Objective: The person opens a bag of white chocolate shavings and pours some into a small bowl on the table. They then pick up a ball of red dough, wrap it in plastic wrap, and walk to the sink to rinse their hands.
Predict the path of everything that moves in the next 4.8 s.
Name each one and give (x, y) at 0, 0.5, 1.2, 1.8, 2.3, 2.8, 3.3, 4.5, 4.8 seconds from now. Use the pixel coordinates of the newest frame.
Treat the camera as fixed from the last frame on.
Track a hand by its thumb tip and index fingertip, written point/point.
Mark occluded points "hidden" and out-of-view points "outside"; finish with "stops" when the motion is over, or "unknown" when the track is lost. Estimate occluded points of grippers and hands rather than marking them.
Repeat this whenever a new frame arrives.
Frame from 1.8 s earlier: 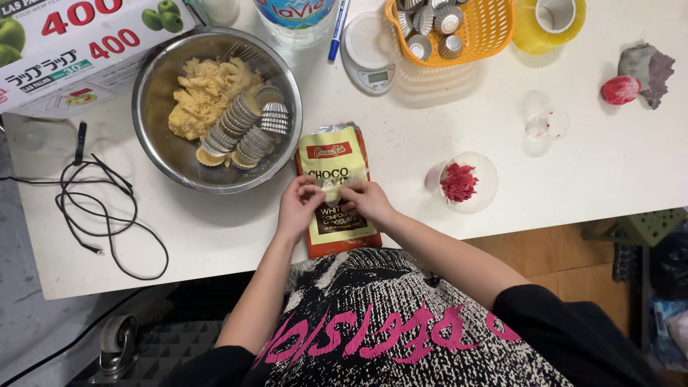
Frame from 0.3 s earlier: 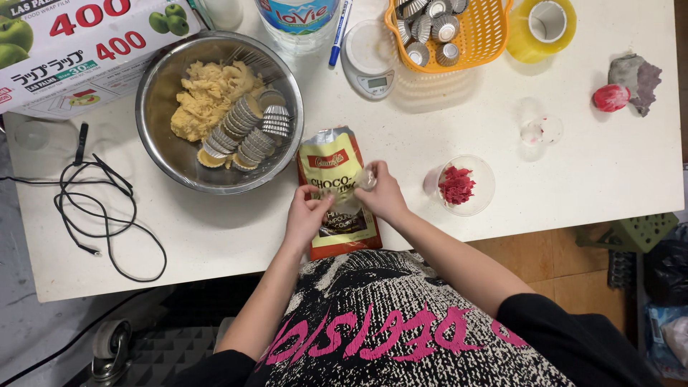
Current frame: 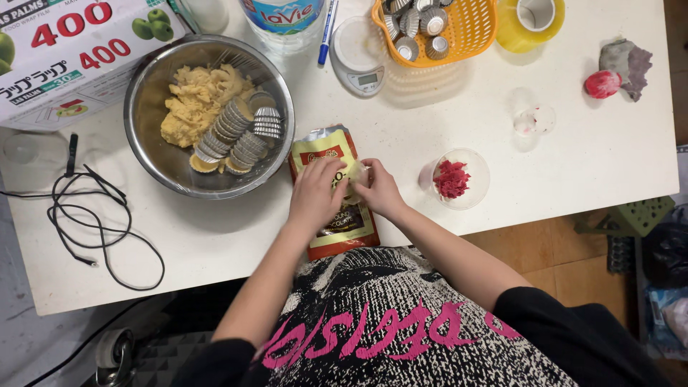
yellow and orange bag of white chocolate shavings: (333, 193) (335, 198) (341, 197) stops
strip of clear packing tape: (357, 175) (355, 192) (367, 206) (361, 194) (364, 206) (366, 206) (358, 200) (354, 195) (358, 199)
left hand: (344, 182)/(341, 167) (342, 175)/(339, 157) (356, 176)/(343, 168) (354, 158)/(344, 157) (352, 153)/(342, 157) (352, 145)/(341, 152) (341, 137)/(330, 145) (363, 164)/(345, 161) (363, 163)/(345, 158)
right hand: (354, 183)/(361, 162) (359, 191)/(361, 195) (380, 212)/(383, 213) (378, 179)/(365, 186) (381, 208)/(375, 213) (377, 216)/(365, 217) (374, 212)/(364, 221) (374, 205)/(364, 192) (373, 216)/(364, 212)

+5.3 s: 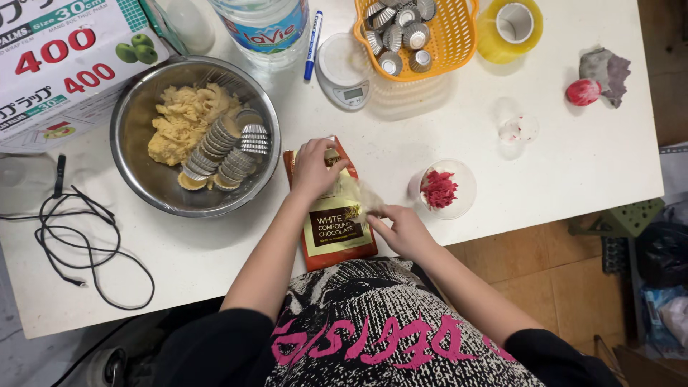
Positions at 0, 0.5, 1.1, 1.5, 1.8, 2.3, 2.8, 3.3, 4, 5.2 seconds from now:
yellow and orange bag of white chocolate shavings: (331, 204) (331, 203) (331, 204) (331, 203) (330, 203) (329, 202) (329, 202) (329, 199) (337, 207) (345, 194)
strip of clear packing tape: (365, 200) (356, 187) (355, 193) (353, 192) (356, 195) (358, 213) (357, 213) (366, 241) (367, 248) (370, 248)
left hand: (349, 161)/(336, 145) (346, 185)/(342, 183) (347, 190)/(344, 196) (336, 187)/(336, 188) (337, 164)/(333, 163) (338, 148)/(334, 150) (310, 226)/(304, 205) (314, 215)/(299, 182) (319, 178)/(320, 174) (323, 183)/(324, 191)
right hand: (370, 220)/(369, 216) (369, 189)/(367, 194) (360, 198)/(363, 197) (360, 193)/(354, 203) (356, 195)/(349, 203) (355, 222)/(351, 219) (368, 212)/(362, 207) (391, 232)/(374, 222) (341, 183)/(342, 169) (365, 172)/(360, 175)

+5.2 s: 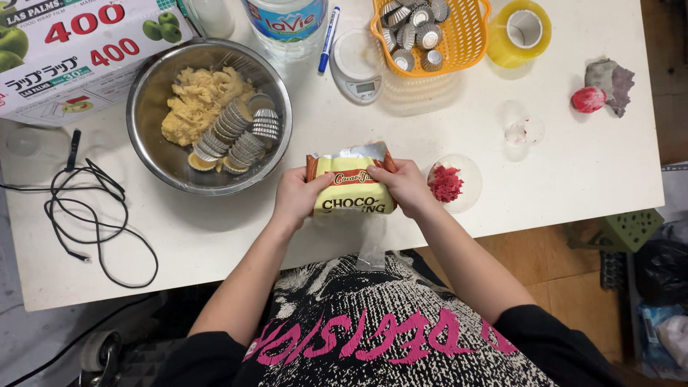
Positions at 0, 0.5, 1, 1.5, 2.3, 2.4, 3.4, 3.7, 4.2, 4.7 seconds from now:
yellow and orange bag of white chocolate shavings: (350, 188) (357, 184) (357, 170) (350, 198) (354, 200) (354, 202) (367, 228) (354, 228) (363, 235) (358, 234)
strip of clear packing tape: (372, 244) (371, 238) (377, 208) hidden hidden hidden (365, 266) (355, 264) (363, 260) (355, 258)
left hand: (329, 177)/(330, 185) (327, 175)/(333, 173) (342, 191)/(339, 179) (341, 225)/(340, 213) (353, 240)/(348, 216) (351, 237)/(346, 217) (342, 222)/(350, 230) (333, 216)/(345, 222) (359, 247)/(351, 205) (347, 252)/(355, 227)
right hand: (371, 168)/(366, 172) (387, 169)/(384, 157) (385, 165)/(379, 162) (375, 179)/(367, 180) (369, 217)/(366, 198) (373, 208)/(369, 198) (405, 211)/(400, 205) (370, 253)/(359, 210) (388, 255)/(369, 233) (391, 249)/(367, 220)

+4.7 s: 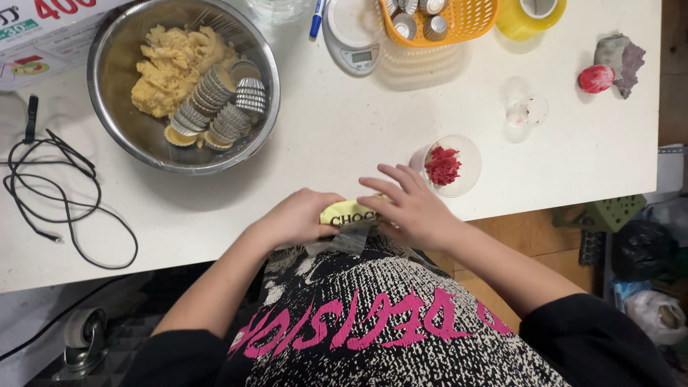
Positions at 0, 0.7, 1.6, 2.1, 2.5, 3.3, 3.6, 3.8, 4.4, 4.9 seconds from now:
yellow and orange bag of white chocolate shavings: (350, 216) (360, 218) (367, 235) (363, 238) (362, 241) (359, 239) stops
strip of clear packing tape: (346, 239) (359, 219) (360, 215) (349, 199) (349, 206) (347, 204) stops
left hand: (339, 233)/(347, 208) (336, 230)/(351, 214) (327, 255)/(361, 236) (338, 191)/(347, 206) (339, 186)/(338, 197) (340, 183)/(341, 192) (329, 180)/(337, 193) (336, 178)/(344, 192) (332, 180)/(335, 193) (329, 182)/(337, 187)
right hand: (384, 230)/(360, 201) (370, 190)/(366, 189) (362, 212)/(352, 197) (348, 173)/(345, 174) (347, 184)/(340, 180) (348, 184)/(347, 189) (347, 183)/(347, 188) (351, 177)/(350, 182) (348, 177)/(342, 185) (338, 180)/(337, 185)

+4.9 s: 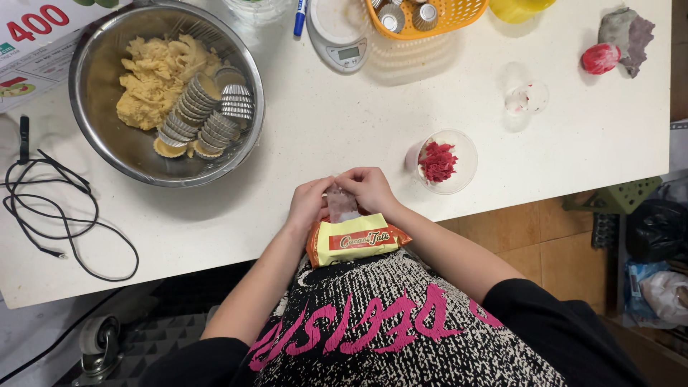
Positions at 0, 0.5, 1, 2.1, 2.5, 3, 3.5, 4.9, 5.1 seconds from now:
yellow and orange bag of white chocolate shavings: (356, 234) (355, 234) (360, 230) (363, 230) (363, 231) (358, 229) (355, 225) (352, 211) (348, 211)
left hand: (327, 180)/(335, 185) (323, 177)/(329, 181) (369, 262)/(356, 224) (365, 267)/(360, 228) (376, 267)/(342, 242) (354, 218)/(356, 200) (320, 240)/(335, 213) (330, 237)/(332, 215) (328, 232)/(336, 205)
right hand: (336, 178)/(336, 183) (336, 175)/(335, 184) (333, 192)/(338, 198) (338, 200)/(344, 201) (349, 193)/(343, 180) (375, 188)/(366, 183) (389, 226)/(386, 195) (407, 181)/(395, 198) (416, 187)/(399, 200)

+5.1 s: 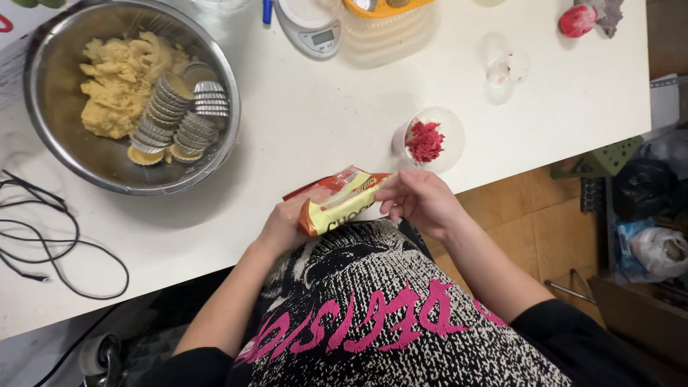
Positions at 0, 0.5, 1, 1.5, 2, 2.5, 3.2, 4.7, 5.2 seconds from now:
yellow and orange bag of white chocolate shavings: (340, 201) (337, 213) (335, 213) (334, 202) (302, 174) (294, 209) (298, 208) (290, 202) (292, 204)
strip of clear packing tape: hidden (385, 219) (384, 226) (382, 217) (359, 193) (411, 214) (493, 214) (351, 183) hidden
left hand: (322, 224)/(327, 196) (317, 226)/(331, 207) (295, 235)/(325, 204) (332, 234)/(352, 196) (289, 192)/(295, 156) (263, 230)/(267, 196) (249, 223)/(251, 186) (275, 229)/(268, 198) (267, 224)/(266, 192)
right hand: (405, 170)/(390, 185) (395, 234)/(387, 212) (395, 238)/(395, 235) (390, 227)/(389, 224) (396, 203)/(399, 203) (476, 202)/(475, 202) (653, 227)/(599, 225) (354, 175)/(358, 180) (344, 194)/(348, 200)

